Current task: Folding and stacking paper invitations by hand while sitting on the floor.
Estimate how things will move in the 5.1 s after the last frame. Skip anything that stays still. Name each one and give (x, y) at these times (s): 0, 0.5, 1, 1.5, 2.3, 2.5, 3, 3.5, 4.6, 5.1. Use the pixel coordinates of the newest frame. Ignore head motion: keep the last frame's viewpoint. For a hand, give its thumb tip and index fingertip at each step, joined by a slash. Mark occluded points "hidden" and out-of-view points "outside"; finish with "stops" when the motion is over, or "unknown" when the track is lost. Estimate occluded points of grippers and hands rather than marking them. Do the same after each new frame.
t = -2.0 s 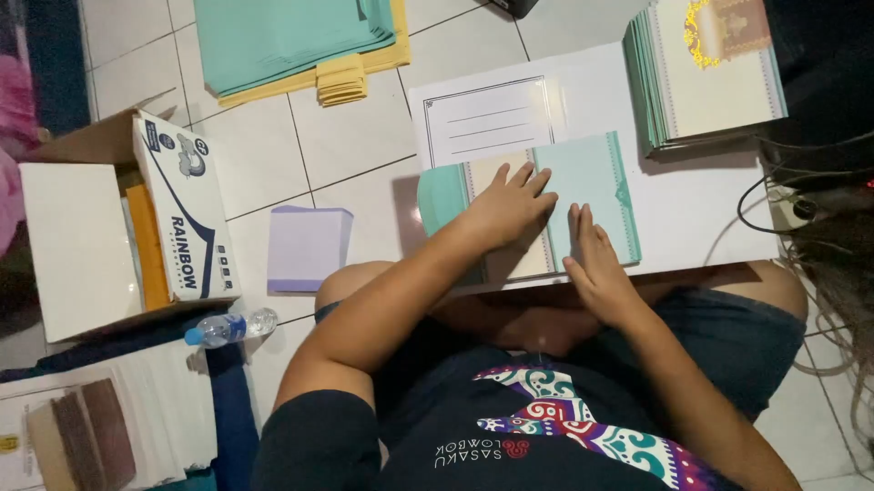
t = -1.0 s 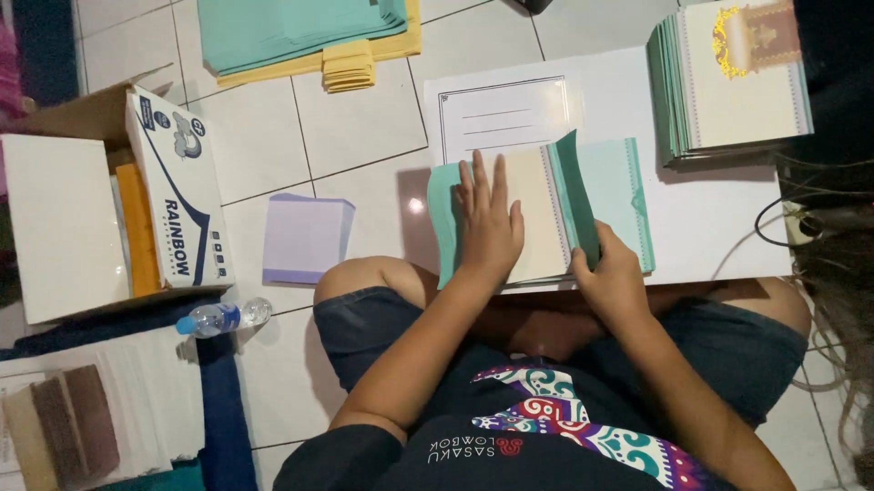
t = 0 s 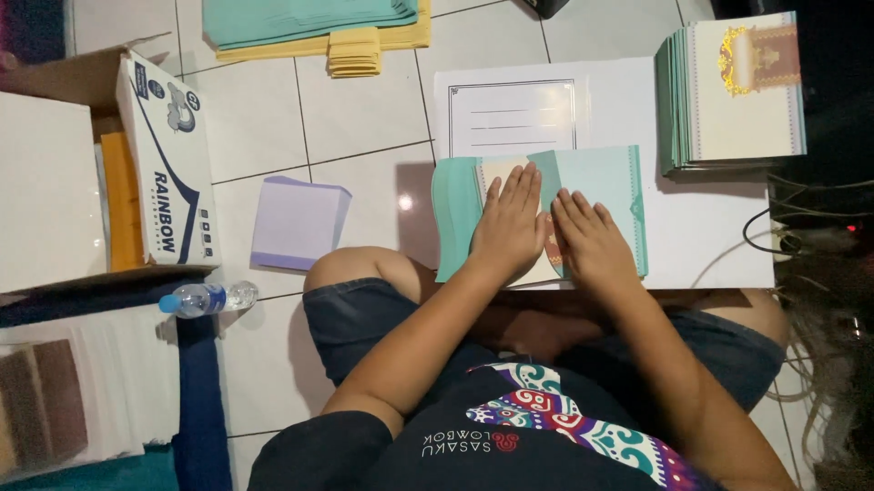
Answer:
teal and cream paper invitation: (526, 218) (528, 221) (527, 217) (531, 218) (527, 217) (526, 215) (531, 221) (536, 222) (609, 242) (754, 66)
left hand: (544, 215)/(538, 174) (542, 216)/(539, 175) (538, 214)/(538, 173) (529, 209)/(538, 183) (560, 223)/(565, 210) (549, 217)/(571, 195) (548, 220)/(539, 176) (555, 219)/(543, 177) (571, 261)/(613, 244) (570, 226)/(574, 203)
right hand: (567, 242)/(553, 199) (557, 196)/(539, 156) (562, 234)/(553, 195) (571, 246)/(561, 206) (604, 255)/(567, 228) (565, 260)/(566, 236) (547, 195)/(546, 155) (580, 248)/(563, 206) (647, 258)/(612, 221) (780, 105)/(821, 60)

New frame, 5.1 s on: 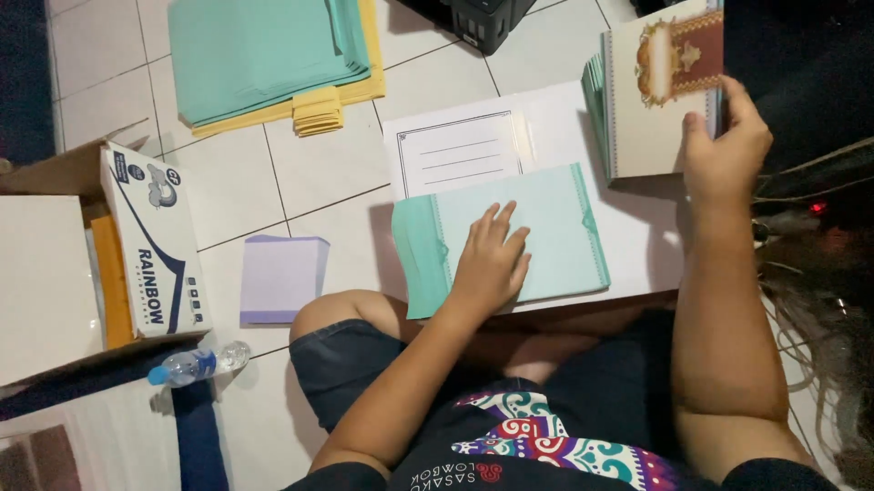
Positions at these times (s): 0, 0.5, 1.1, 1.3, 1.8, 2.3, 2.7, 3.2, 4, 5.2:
teal and cream paper invitation: (526, 235) (526, 235) (492, 247) (472, 253) (456, 256) (458, 256) (457, 253) (454, 252) (462, 255) (497, 248)
left hand: (525, 255)/(525, 232) (526, 264)/(517, 226) (526, 264)/(525, 231) (522, 264)/(525, 239) (500, 237)/(485, 200) (498, 240)/(491, 202) (500, 242)/(492, 203) (500, 242)/(490, 204) (495, 237)/(488, 202) (504, 251)/(537, 228)
right hand: (697, 121)/(723, 78) (671, 140)/(678, 124) (591, 253)/(590, 226) (574, 261)/(536, 247) (531, 289)/(517, 257) (504, 244)/(507, 206) (506, 239)/(508, 199) (509, 259)/(513, 218) (496, 221)/(498, 182) (606, 219)/(599, 184)

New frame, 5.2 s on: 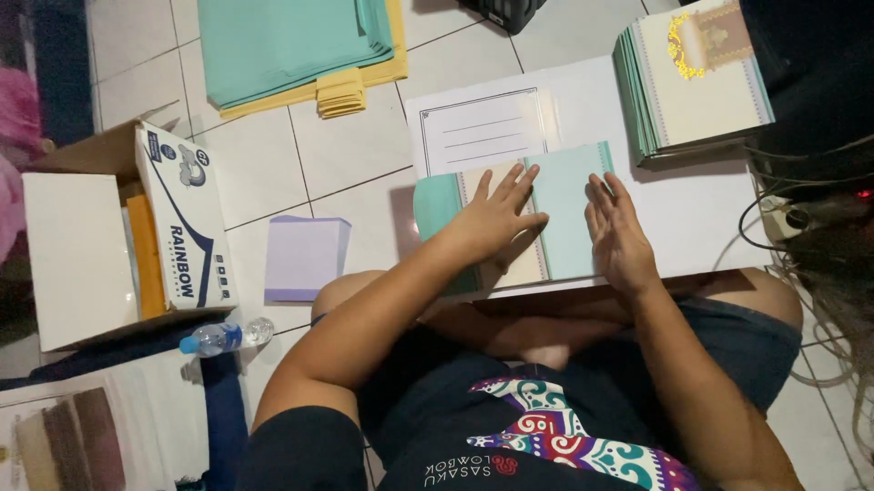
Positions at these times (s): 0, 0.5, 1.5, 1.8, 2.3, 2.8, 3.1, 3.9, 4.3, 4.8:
teal and cream paper invitation: (501, 225) (493, 224) (481, 235) (484, 233) (484, 238) (480, 236) (480, 233) (479, 231) (479, 237) (487, 238)
left hand: (513, 237)/(547, 215) (472, 201)/(481, 195) (506, 232)/(501, 196) (498, 232)/(495, 194) (497, 233)/(493, 194) (488, 234)/(489, 192) (502, 228)/(509, 230) (500, 227)/(502, 207) (502, 230)/(497, 193) (500, 233)/(495, 192)
right hand: (615, 204)/(609, 170) (603, 223)/(564, 201) (531, 265)/(509, 228) (520, 221)/(497, 182) (535, 258)/(510, 219) (541, 286)/(519, 250) (561, 248)/(545, 231) (526, 252)/(529, 233) (527, 254)/(511, 220) (537, 284)/(529, 241)

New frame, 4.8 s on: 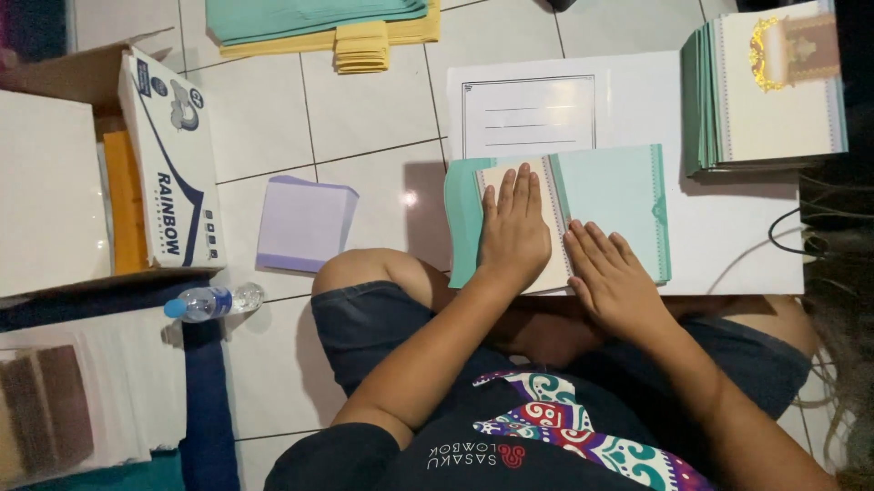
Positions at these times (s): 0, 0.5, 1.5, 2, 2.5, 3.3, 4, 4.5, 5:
teal and cream paper invitation: (524, 225) (532, 214) (736, 107) (746, 78) (801, 61) stops
teal and cream paper invitation: (610, 194) (610, 194) (610, 194) (610, 194) (610, 194) (610, 194) (602, 255) (536, 246) (522, 247)
left hand: (535, 220)/(535, 176) (556, 229)/(540, 179) (582, 195)/(572, 143) (577, 228)/(567, 185) (574, 225)/(577, 186) (580, 224)/(584, 182) (572, 219)/(578, 185) (547, 200)/(555, 182) (544, 202)/(548, 165)
right hand: (568, 279)/(565, 233) (553, 204)/(554, 161) (759, 171)/(772, 135) (768, 100)/(805, 76) (606, 213)/(634, 183) (614, 211)/(651, 176) (612, 211)/(673, 171) (604, 241)/(565, 217) (568, 244)/(555, 205)

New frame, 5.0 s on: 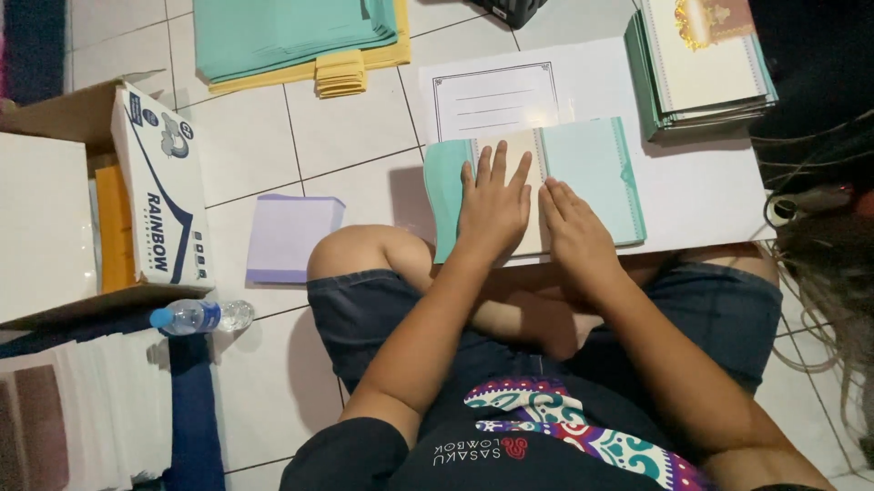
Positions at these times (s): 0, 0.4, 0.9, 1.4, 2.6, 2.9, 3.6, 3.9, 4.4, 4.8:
left hand: (529, 187)/(528, 156) (524, 184)/(517, 150) (523, 181)/(515, 147) (524, 184)/(513, 148) (486, 149)/(465, 128) (515, 178)/(515, 151) (524, 184)/(523, 150) (525, 184)/(523, 150) (519, 184)/(520, 148) (516, 192)/(525, 187)
right hand: (555, 221)/(539, 188) (538, 197)/(540, 161) (533, 171)/(537, 136) (536, 162)/(542, 126) (564, 194)/(570, 154) (566, 190)/(567, 162) (547, 190)/(529, 142) (554, 218)/(538, 178) (551, 204)/(533, 163) (581, 199)/(560, 177)

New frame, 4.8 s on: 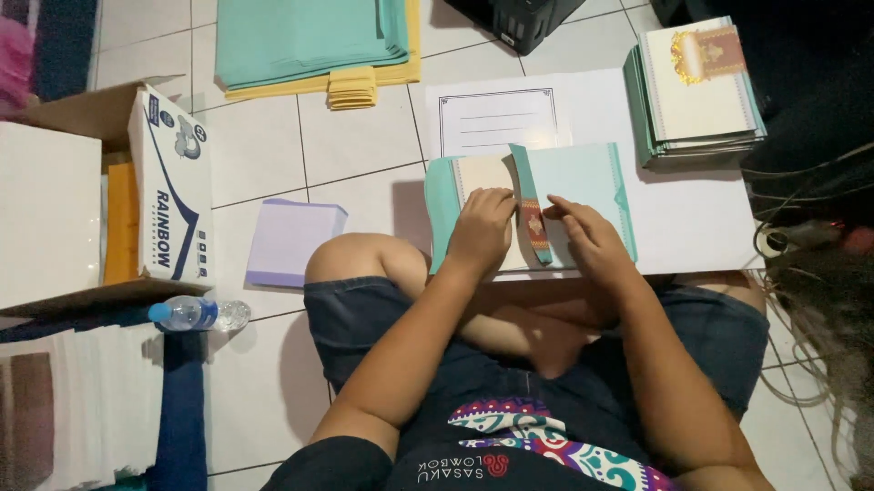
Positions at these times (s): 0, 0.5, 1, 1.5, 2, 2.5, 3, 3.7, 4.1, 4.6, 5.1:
teal and cream paper invitation: (503, 210) (508, 210) (496, 212) (498, 217) (501, 211) (499, 212) (497, 215) (509, 212) (509, 213) (584, 198) (701, 84)
left hand: (506, 211)/(515, 207) (528, 230)/(540, 218) (524, 222)/(540, 180) (528, 221)/(518, 182) (517, 208)/(502, 170) (514, 208)/(504, 171) (518, 211)/(505, 175) (549, 275)/(558, 238) (532, 274)/(557, 253) (554, 222)/(586, 199) (563, 353)/(557, 349)
right hand: (567, 220)/(548, 199) (600, 207)/(575, 190) (542, 249)/(545, 230) (538, 237)/(526, 203) (520, 211)/(517, 173) (528, 234)/(528, 198) (528, 219)/(525, 186) (580, 197)/(558, 187) (579, 195)/(559, 190) (604, 196)/(597, 191) (740, 103)/(761, 83)

